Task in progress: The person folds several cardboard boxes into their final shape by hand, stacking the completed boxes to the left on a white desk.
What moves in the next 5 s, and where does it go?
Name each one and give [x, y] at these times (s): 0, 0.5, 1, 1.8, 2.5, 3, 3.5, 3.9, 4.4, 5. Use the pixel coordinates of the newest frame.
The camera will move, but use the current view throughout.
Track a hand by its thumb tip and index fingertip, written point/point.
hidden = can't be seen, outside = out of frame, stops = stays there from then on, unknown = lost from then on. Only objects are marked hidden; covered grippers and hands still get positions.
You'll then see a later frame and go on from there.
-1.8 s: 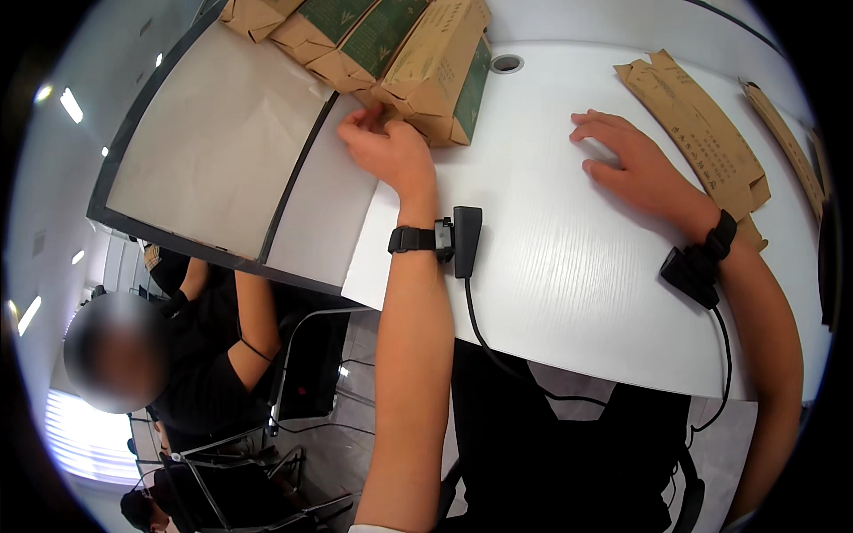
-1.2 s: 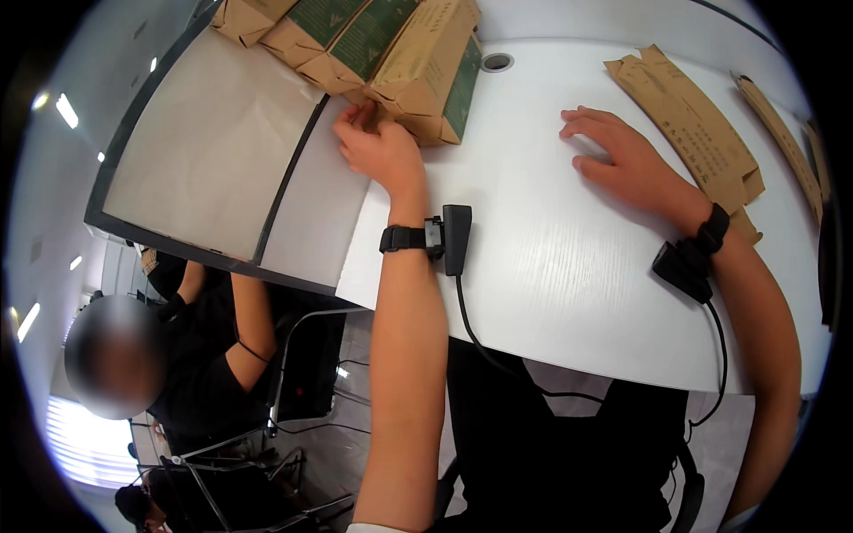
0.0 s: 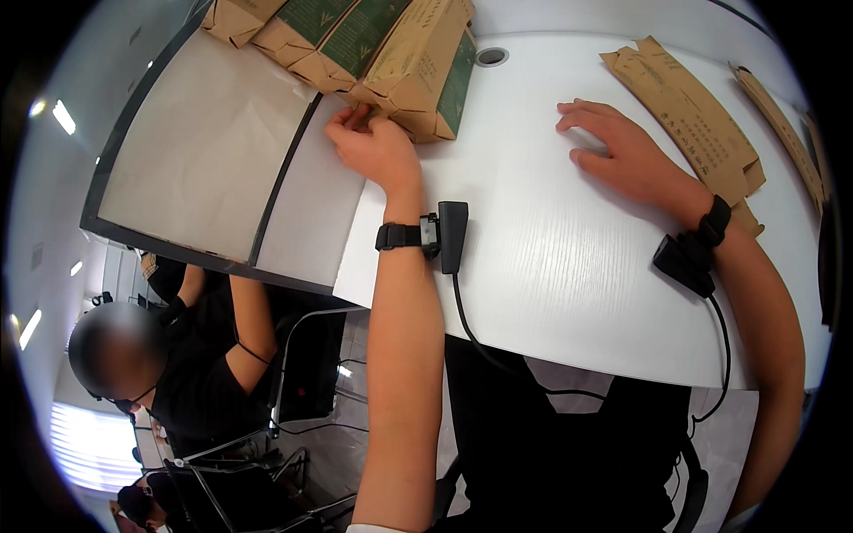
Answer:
brown and green cardboard box: [688, 121] [688, 121] [707, 142] [628, 74] [599, 35] [614, 89] [576, 74] [584, 68] [594, 68] [693, 125]
left hand: [371, 123]/[352, 111] [375, 126]/[361, 118] [377, 149]/[357, 137] [543, 67]/[518, 58] [549, 102]/[566, 41] [643, 162]/[588, 34] [623, 169]/[599, 72] [579, 106]/[584, 86] [581, 95]/[575, 91] [571, 107]/[556, 97]
right hand: [582, 154]/[568, 130] [619, 131]/[601, 83] [720, 143]/[725, 103] [595, 133]/[583, 70] [637, 98]/[622, 80] [632, 136]/[632, 50] [640, 142]/[614, 77] [636, 139]/[626, 100] [633, 130]/[626, 95] [627, 134]/[605, 89]

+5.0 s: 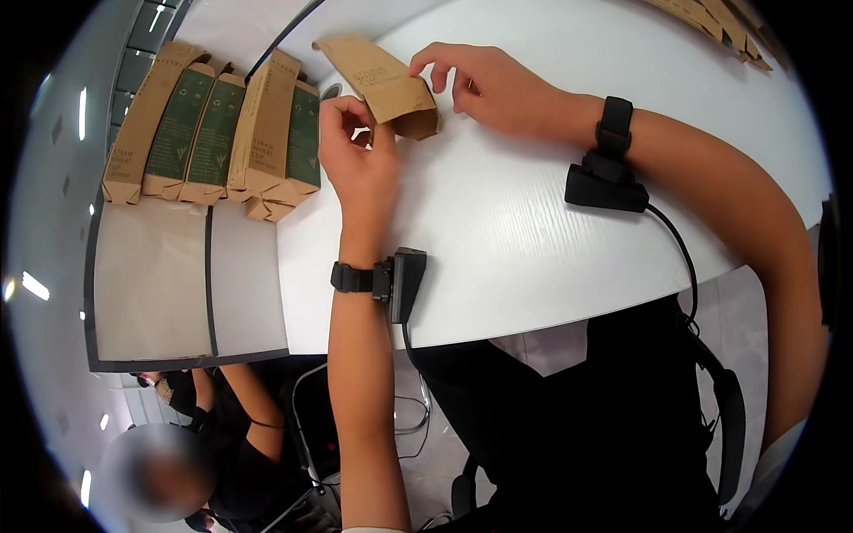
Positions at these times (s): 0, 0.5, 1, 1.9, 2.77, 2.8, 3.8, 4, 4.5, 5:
brown and green cardboard box: [380, 84] [408, 78] [406, 73] [395, 72] [393, 71] [393, 71] [380, 60] [381, 62] [386, 66] [381, 79]
left hand: [387, 110]/[367, 111] [381, 118]/[344, 83] [410, 117]/[366, 76] [376, 120]/[377, 95] [380, 115]/[369, 96] [381, 116]/[374, 97] [394, 97]/[384, 107] [393, 100]/[358, 100] [403, 102]/[351, 82] [432, 109]/[329, 61]
right hand: [458, 97]/[414, 72] [427, 111]/[386, 46] [426, 103]/[395, 55] [443, 95]/[393, 60] [425, 91]/[395, 48] [426, 90]/[397, 47] [425, 98]/[388, 50] [423, 100]/[386, 52] [429, 99]/[392, 55] [429, 106]/[381, 49]

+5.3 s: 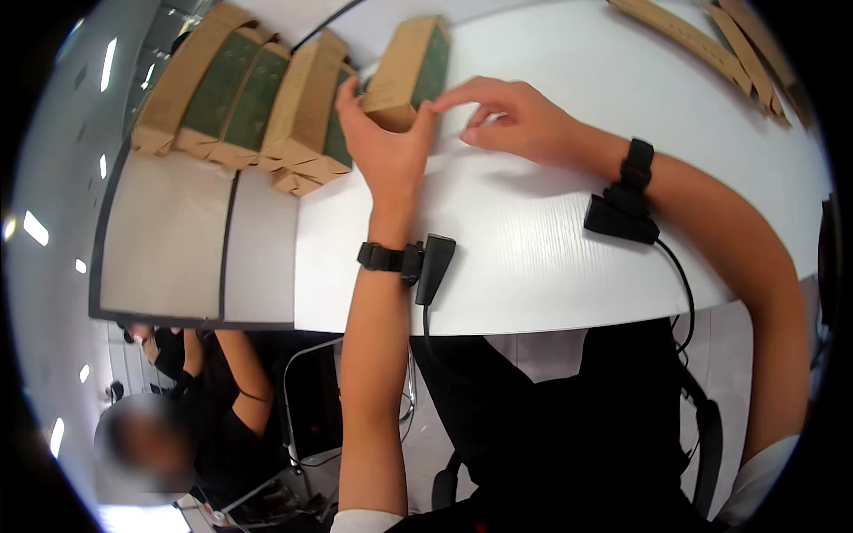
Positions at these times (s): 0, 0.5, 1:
brown and green cardboard box: [407, 72] [293, 63] [287, 72]
left hand: [428, 104]/[356, 81] [303, 118]/[251, 109] [288, 107]/[277, 82]
right hand: [469, 137]/[436, 109] [470, 144]/[460, 140] [466, 151]/[458, 151]

